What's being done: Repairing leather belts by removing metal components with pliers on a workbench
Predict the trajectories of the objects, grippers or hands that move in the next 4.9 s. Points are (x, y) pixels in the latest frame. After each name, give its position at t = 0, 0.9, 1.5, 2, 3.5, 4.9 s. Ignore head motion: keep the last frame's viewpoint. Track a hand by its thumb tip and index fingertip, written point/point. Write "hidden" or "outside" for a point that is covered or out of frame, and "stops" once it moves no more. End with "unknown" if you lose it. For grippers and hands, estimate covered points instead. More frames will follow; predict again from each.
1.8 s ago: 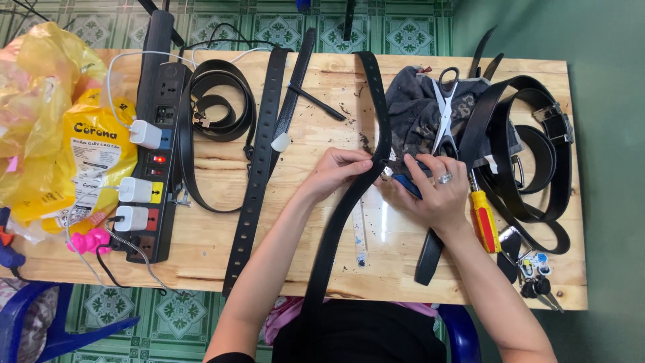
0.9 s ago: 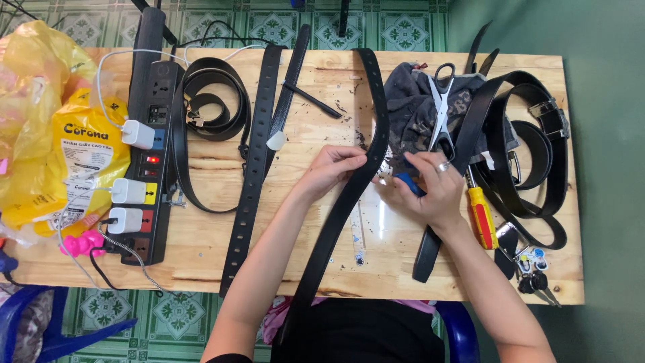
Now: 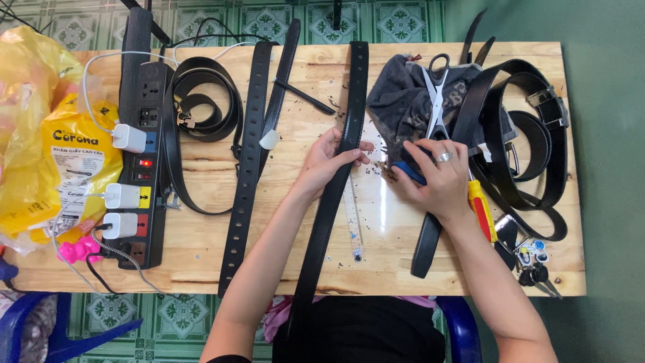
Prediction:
long black leather belt strap: (334, 193) (348, 193) (349, 193) (335, 195) (340, 199) (340, 203)
left hand: (361, 152)/(350, 145) (373, 158)/(376, 141) (372, 162)/(379, 147) (365, 164)/(374, 158) (364, 173)/(374, 163) (364, 165)/(371, 153)

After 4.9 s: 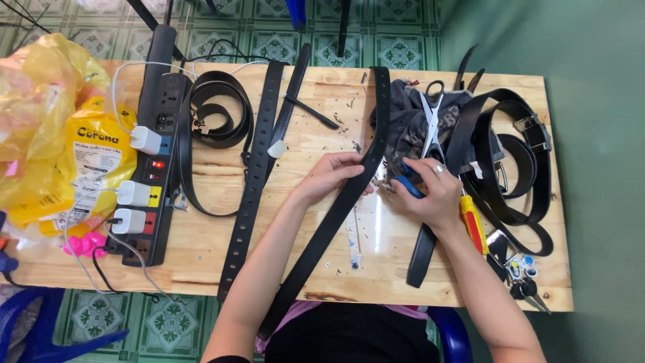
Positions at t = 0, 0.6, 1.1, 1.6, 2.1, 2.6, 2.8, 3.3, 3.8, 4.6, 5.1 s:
long black leather belt strap: (342, 207) (337, 198) (335, 196) (333, 200) (331, 204) stops
blue-handled pliers: (404, 184) (397, 180) (395, 180) (388, 182) (391, 182) (392, 182) (391, 182) (392, 183) (391, 182) (385, 190) (383, 196)
left hand: (366, 172)/(372, 162) (356, 157)/(360, 149) (348, 154)/(354, 144) (351, 147)/(352, 151) (350, 147)/(350, 154) (352, 152)/(353, 159) (352, 153)/(353, 159) (353, 152)/(353, 159) (353, 152)/(350, 158) (354, 150)/(359, 151) (354, 151)/(358, 155)
right hand: (392, 178)/(404, 159) (388, 180)/(397, 158) (385, 179)/(395, 159) (379, 184)/(387, 163) (383, 184)/(391, 162) (383, 186)/(391, 164) (382, 187)/(391, 163) (382, 186)/(390, 165) (381, 185)/(389, 164) (376, 192)/(382, 173) (374, 200)/(377, 180)

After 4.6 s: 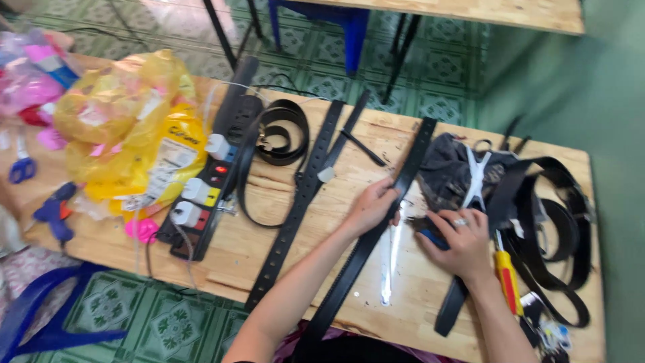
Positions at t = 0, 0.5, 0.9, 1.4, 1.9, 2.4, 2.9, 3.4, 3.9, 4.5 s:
blue-handled pliers: (428, 232) (425, 237) (424, 238) (422, 238) (442, 228) (443, 223) (443, 225) (435, 230) (438, 231) (431, 229)
left hand: (400, 191)/(404, 192) (401, 191)/(404, 195) (402, 189)/(405, 193) (399, 184)/(404, 188) (401, 202)/(387, 170) (397, 198)/(405, 188) (400, 193)/(400, 185) (401, 201)/(398, 197) (402, 196)/(405, 192) (399, 192)/(402, 190)
right hand: (418, 233)/(427, 215) (415, 240)/(422, 221) (415, 240)/(421, 222) (414, 242)/(417, 222) (433, 229)/(443, 206) (432, 223)/(449, 198) (431, 226)/(439, 211) (423, 236)/(432, 219) (430, 233)/(432, 221) (424, 233)/(426, 220)

